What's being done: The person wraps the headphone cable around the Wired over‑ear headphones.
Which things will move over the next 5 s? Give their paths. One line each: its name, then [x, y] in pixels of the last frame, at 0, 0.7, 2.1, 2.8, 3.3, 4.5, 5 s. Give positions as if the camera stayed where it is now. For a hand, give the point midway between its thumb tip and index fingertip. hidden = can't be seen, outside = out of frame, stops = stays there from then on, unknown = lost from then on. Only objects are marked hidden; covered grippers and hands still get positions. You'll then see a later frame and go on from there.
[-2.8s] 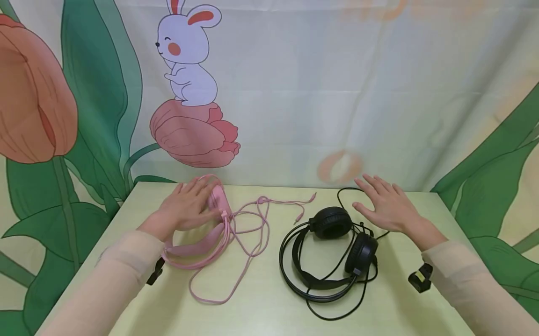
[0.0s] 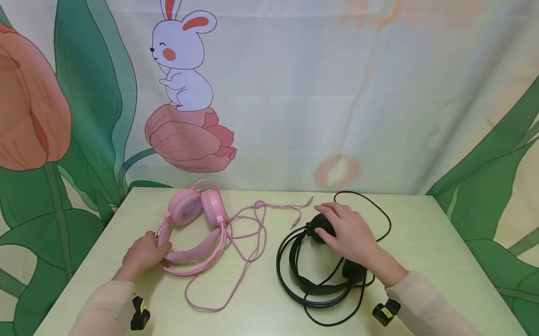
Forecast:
pink wired over-ear headphones: [195, 230] [194, 230] [194, 228] [196, 225] [198, 223] [225, 221] [240, 225]
left hand: [169, 234] [170, 238] [172, 228] [173, 221] [175, 218] [196, 207] [207, 204]
right hand: [305, 213] [298, 216] [290, 221] [287, 223] [286, 223] [282, 219] [287, 210]

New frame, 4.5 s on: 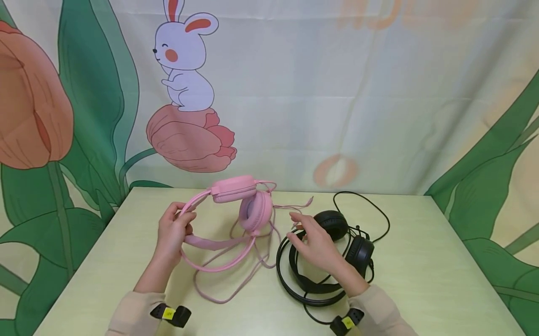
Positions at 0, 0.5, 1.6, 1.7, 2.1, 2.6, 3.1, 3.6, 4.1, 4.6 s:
pink wired over-ear headphones: [226, 219] [242, 223] [258, 229] [258, 229] [260, 229] [261, 228] [263, 221] [263, 219] stops
left hand: [197, 206] [208, 203] [223, 206] [223, 206] [226, 206] [228, 207] [225, 207] [227, 208] [225, 209] [219, 211]
right hand: [282, 218] [287, 210] [291, 209] [291, 208] [294, 209] [296, 209] [298, 210] [297, 209] [300, 206] [301, 205]

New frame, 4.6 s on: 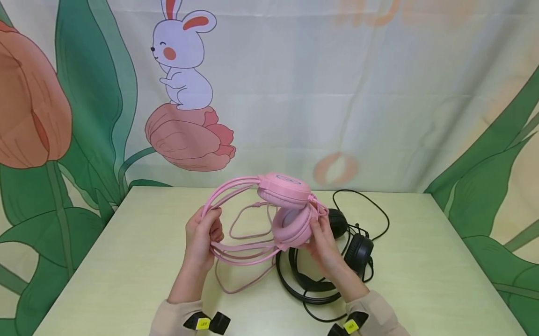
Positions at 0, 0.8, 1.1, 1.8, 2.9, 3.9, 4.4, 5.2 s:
pink wired over-ear headphones: [263, 216] [257, 203] [251, 199] [237, 192] [222, 193] [222, 193] [218, 188] [231, 193]
left hand: [218, 210] [208, 205] [203, 203] [190, 200] [182, 200] [184, 196] [180, 190] [195, 184]
right hand: [301, 204] [286, 212] [273, 230] [298, 231] [319, 200] [269, 181] [270, 159] [271, 176]

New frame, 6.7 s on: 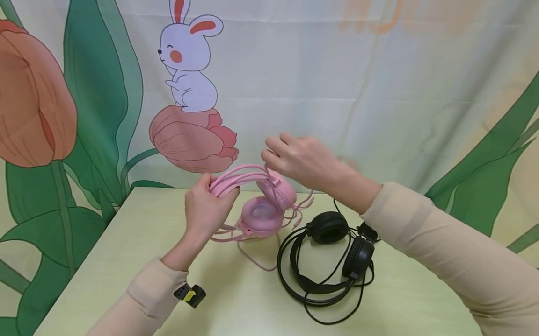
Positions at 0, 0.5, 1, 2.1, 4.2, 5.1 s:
pink wired over-ear headphones: [253, 202] [252, 205] [256, 208] [269, 230] [267, 188] [253, 181]
left hand: [229, 185] [228, 189] [230, 192] [229, 199] [215, 176] [206, 178]
right hand: [267, 156] [280, 156] [284, 150] [284, 159] [282, 210] [263, 223]

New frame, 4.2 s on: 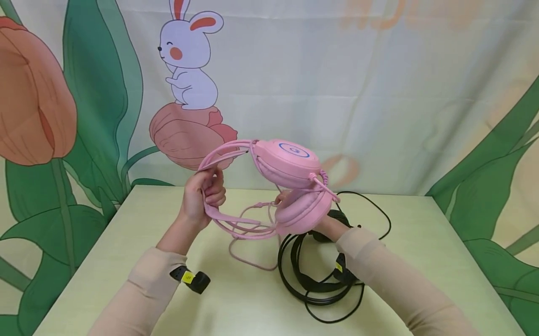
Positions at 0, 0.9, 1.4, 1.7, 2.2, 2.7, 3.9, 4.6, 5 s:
pink wired over-ear headphones: [268, 187] [253, 180] [248, 181] [247, 183] [245, 182] [229, 180] [229, 202] [236, 208] [247, 213]
left hand: [216, 174] [206, 176] [203, 180] [202, 180] [199, 179] [188, 180] [192, 188] [201, 190] [211, 190]
right hand: [283, 208] [264, 222] [266, 226] [267, 230] [270, 239] [274, 249] [294, 195] [303, 180] [296, 166]

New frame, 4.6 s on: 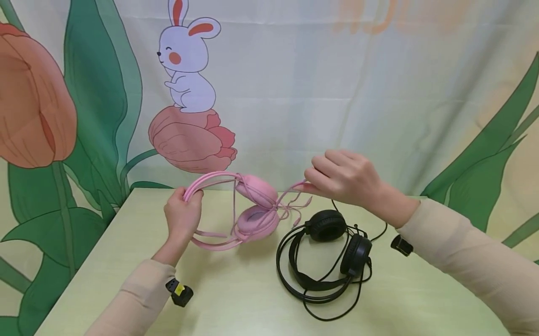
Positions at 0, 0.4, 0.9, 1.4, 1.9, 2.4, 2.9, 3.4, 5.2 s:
pink wired over-ear headphones: [234, 208] [245, 212] [258, 219] [265, 224] [268, 230] [270, 233] [276, 239] [278, 239] [268, 195]
left hand: [199, 192] [210, 191] [222, 197] [229, 199] [229, 206] [232, 209] [232, 210] [233, 210] [219, 193]
right hand: [299, 179] [292, 166] [288, 153] [291, 146] [292, 145] [298, 146] [297, 152] [289, 170] [276, 218]

